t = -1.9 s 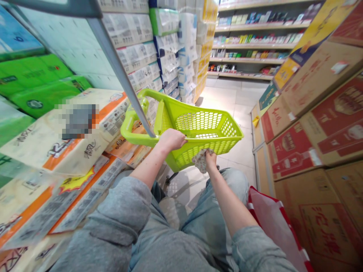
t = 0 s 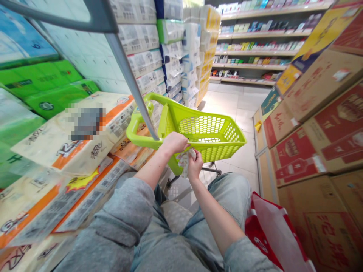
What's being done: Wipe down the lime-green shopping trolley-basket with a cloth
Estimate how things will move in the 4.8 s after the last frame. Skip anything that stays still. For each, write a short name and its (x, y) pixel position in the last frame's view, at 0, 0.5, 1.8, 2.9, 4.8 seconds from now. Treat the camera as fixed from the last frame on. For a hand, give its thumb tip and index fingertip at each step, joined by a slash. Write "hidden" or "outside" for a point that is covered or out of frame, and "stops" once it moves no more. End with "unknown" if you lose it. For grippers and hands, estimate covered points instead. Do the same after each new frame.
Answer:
pale patterned cloth: (185, 161) (202, 154) (209, 151) (194, 152) hidden
left hand: (190, 145)/(183, 144) (190, 145)/(183, 144) (190, 144)/(183, 144) (177, 142)/(176, 143) (172, 139)/(164, 135)
right hand: (193, 152)/(194, 151) (211, 146)/(212, 148) (218, 145)/(221, 144) (198, 147)/(196, 144) unknown

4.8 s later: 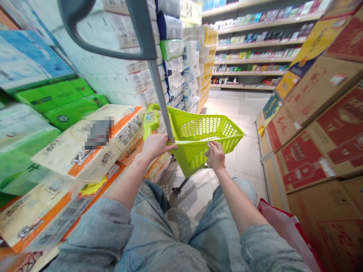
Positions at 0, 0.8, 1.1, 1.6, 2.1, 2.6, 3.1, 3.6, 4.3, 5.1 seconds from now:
pale patterned cloth: hidden (190, 162) (190, 162) (215, 158) (202, 168) (189, 177) (188, 163) (187, 162) (198, 155) (191, 156)
left hand: (176, 146)/(168, 143) (179, 147)/(170, 144) (178, 147)/(170, 144) (180, 147)/(171, 143) (181, 147)/(171, 143) (180, 148)/(172, 144) (180, 146)/(172, 144) (178, 143)/(173, 144) (180, 142)/(176, 143) (180, 142)/(176, 143)

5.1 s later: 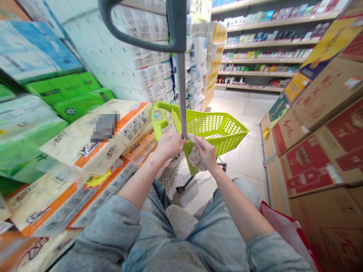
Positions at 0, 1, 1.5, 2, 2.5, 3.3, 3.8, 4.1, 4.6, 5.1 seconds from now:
pale patterned cloth: (195, 154) (195, 157) (195, 166) (194, 165) (197, 163) (199, 155) (204, 132) (206, 139) (211, 111) (211, 111)
left hand: (184, 140)/(180, 140) (191, 141)/(184, 142) (192, 142)/(185, 143) (195, 142)/(188, 143) (192, 140)/(195, 137) (195, 138)/(193, 141) (196, 141)/(193, 144) (195, 141)/(192, 145) (195, 140)/(189, 147) (191, 138)/(192, 140)
right hand: (196, 143)/(192, 137) (192, 159)/(194, 154) (195, 165)/(194, 165) (195, 162)/(196, 164) (199, 155)/(201, 156) (203, 143)/(204, 145) (206, 119)/(210, 119) (213, 120)/(199, 123) (222, 80)/(206, 87) (214, 92)/(209, 93)

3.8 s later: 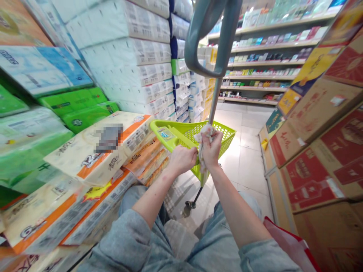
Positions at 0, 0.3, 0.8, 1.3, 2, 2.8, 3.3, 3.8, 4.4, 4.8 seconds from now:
lime-green shopping trolley-basket: (196, 141) (197, 141) (198, 141) (197, 142) (197, 141) (197, 140) (195, 139) (192, 137) (190, 138) (189, 138)
pale patterned cloth: (204, 145) (205, 151) (210, 127) (210, 126) (205, 156) (201, 166) (204, 163) (206, 161) (203, 154) (203, 155)
left hand: (196, 153)/(193, 155) (195, 153)/(192, 156) (195, 152)/(189, 159) (191, 150)/(192, 152) (186, 147)/(186, 155) (189, 148)/(189, 155) (191, 149)/(189, 156) (193, 148)/(190, 154) (189, 145)/(193, 144) (178, 141)/(177, 135)
right hand: (205, 133)/(209, 133) (211, 134)/(199, 136) (218, 101)/(205, 105) (212, 110)/(208, 111) (210, 137)/(206, 146) (205, 163)/(209, 150) unknown

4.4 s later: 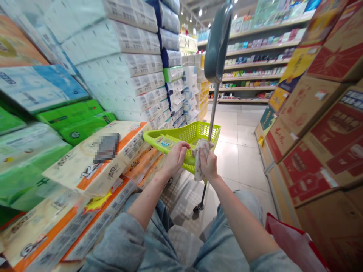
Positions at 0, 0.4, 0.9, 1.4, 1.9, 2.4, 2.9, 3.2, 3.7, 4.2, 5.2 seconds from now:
lime-green shopping trolley-basket: (185, 141) (185, 141) (187, 142) (186, 144) (189, 145) (191, 146) (191, 145) (194, 145) (196, 146) stops
pale patterned cloth: (200, 156) (200, 157) (187, 152) (202, 157) (195, 151) (210, 158) (202, 145) (209, 152) (204, 145) (210, 147) (206, 148)
left hand: (185, 148)/(189, 147) (174, 145)/(173, 139) (173, 146)/(174, 141) (179, 148)/(181, 143) (182, 147)/(185, 142) (178, 142)/(178, 143) (177, 142)/(174, 147) (181, 143)/(177, 148) (187, 145)/(181, 150) (187, 147)/(183, 151) (188, 164)/(186, 162)
right hand: (201, 151)/(197, 154) (199, 150)/(196, 151) (186, 157)/(191, 156) (198, 153)/(204, 159) (195, 154)/(200, 152) (202, 144)/(208, 153) (198, 145)/(204, 150) (204, 136)/(208, 144) (200, 138)/(205, 144) stops

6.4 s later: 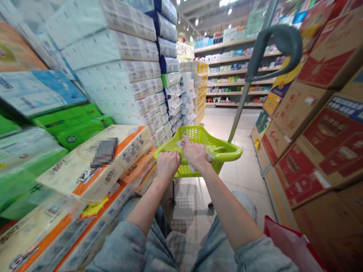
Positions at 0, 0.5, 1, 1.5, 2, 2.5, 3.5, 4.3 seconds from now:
pale patterned cloth: (187, 147) (202, 156) (204, 153) (198, 151) (214, 153) (208, 160) (216, 148) (218, 146)
left hand: (178, 153)/(176, 160) (186, 155)/(184, 161) (180, 153)/(178, 158) (184, 155)/(181, 162) (190, 156)/(187, 163) (187, 156)/(183, 164) (187, 157)/(184, 165) (196, 158)/(197, 155)
right hand: (183, 146)/(184, 142) (197, 144)/(197, 145) (192, 150)/(192, 148) (190, 154)/(188, 149) (212, 141)/(213, 146) (189, 152)/(190, 154) (218, 141)/(217, 146) (217, 138)/(216, 141)

